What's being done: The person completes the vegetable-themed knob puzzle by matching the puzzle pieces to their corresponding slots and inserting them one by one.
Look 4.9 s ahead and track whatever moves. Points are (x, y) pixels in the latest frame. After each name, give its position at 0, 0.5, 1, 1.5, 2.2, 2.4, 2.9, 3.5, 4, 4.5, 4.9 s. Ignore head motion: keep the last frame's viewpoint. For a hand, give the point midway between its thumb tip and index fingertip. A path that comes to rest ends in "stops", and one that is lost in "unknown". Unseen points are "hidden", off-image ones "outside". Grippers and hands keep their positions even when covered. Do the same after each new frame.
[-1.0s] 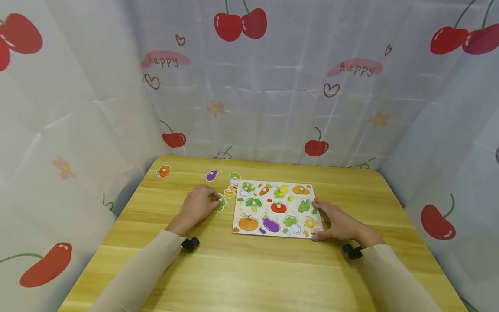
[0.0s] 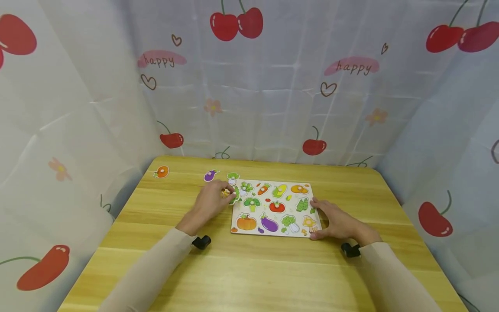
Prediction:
green pepper puzzle piece: (234, 195) (256, 193) (275, 196) (287, 201) (302, 203) stops
left hand: (237, 194) (258, 194) (278, 197) (290, 200) (304, 203) (306, 203) (306, 203) (306, 204) (304, 202) (292, 192) (268, 182)

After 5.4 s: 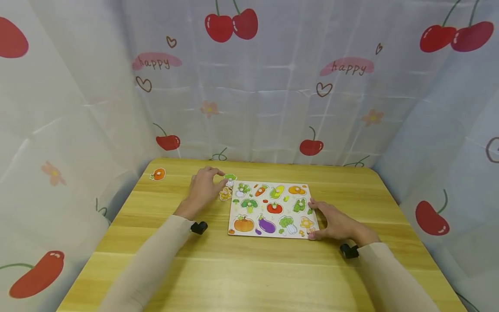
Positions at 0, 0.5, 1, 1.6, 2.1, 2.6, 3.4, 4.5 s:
orange pumpkin puzzle piece: (159, 174) (159, 174) (162, 176) (164, 177) (168, 181) (169, 182) (179, 179) (207, 186)
left hand: (228, 178) (200, 180) (179, 177) (173, 181) (167, 181) (169, 185) (178, 182) (205, 187)

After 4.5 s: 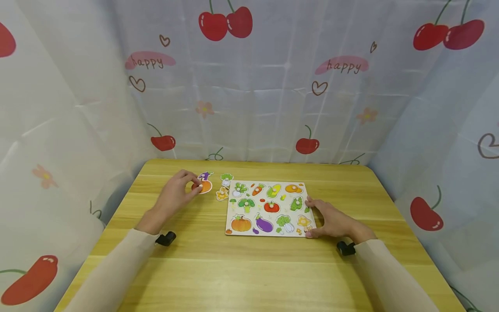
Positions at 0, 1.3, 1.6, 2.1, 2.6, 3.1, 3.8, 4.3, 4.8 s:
orange pumpkin puzzle piece: (203, 186) (229, 209) (234, 215) (238, 222) stops
left hand: (202, 188) (230, 210) (234, 215) (239, 221) (241, 223) (243, 224) (242, 217) (228, 195) (213, 179)

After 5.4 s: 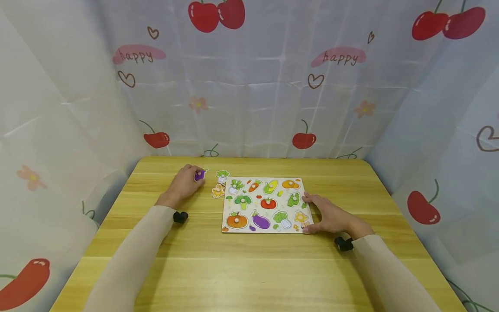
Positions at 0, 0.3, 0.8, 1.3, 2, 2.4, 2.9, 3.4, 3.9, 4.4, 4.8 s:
purple eggplant puzzle piece: (200, 175) (200, 178) (200, 180) (199, 181) (200, 182) (204, 182) (210, 185) (220, 190) (231, 199) (242, 207) (252, 217)
left hand: (205, 175) (203, 178) (201, 178) (199, 179) (200, 180) (204, 182) (210, 185) (219, 191) (231, 199) (242, 207) (252, 214)

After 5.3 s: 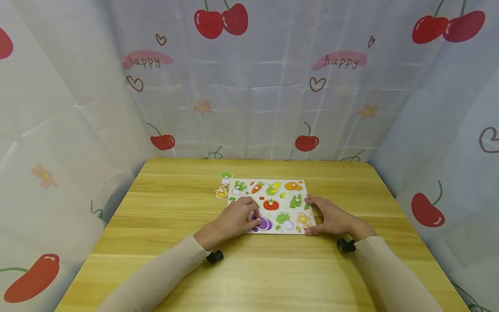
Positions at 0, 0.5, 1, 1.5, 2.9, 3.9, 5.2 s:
left hand: (261, 220) (264, 222) (265, 222) (264, 221) (243, 189) (228, 179) (236, 181)

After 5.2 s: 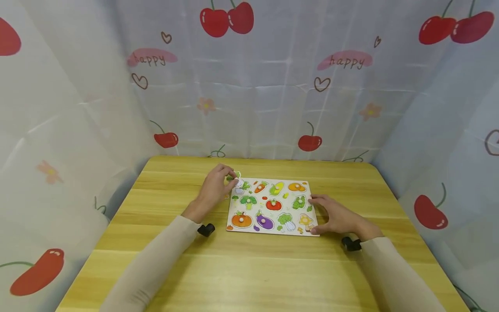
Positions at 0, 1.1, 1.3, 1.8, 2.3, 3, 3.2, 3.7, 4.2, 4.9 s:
green and white cabbage puzzle piece: (237, 180) (273, 207) (277, 212) (282, 218) (286, 222) stops
left hand: (239, 180) (277, 207) (281, 211) (286, 216) (291, 219) (292, 222) (291, 222) (291, 221) (288, 213) (256, 196)

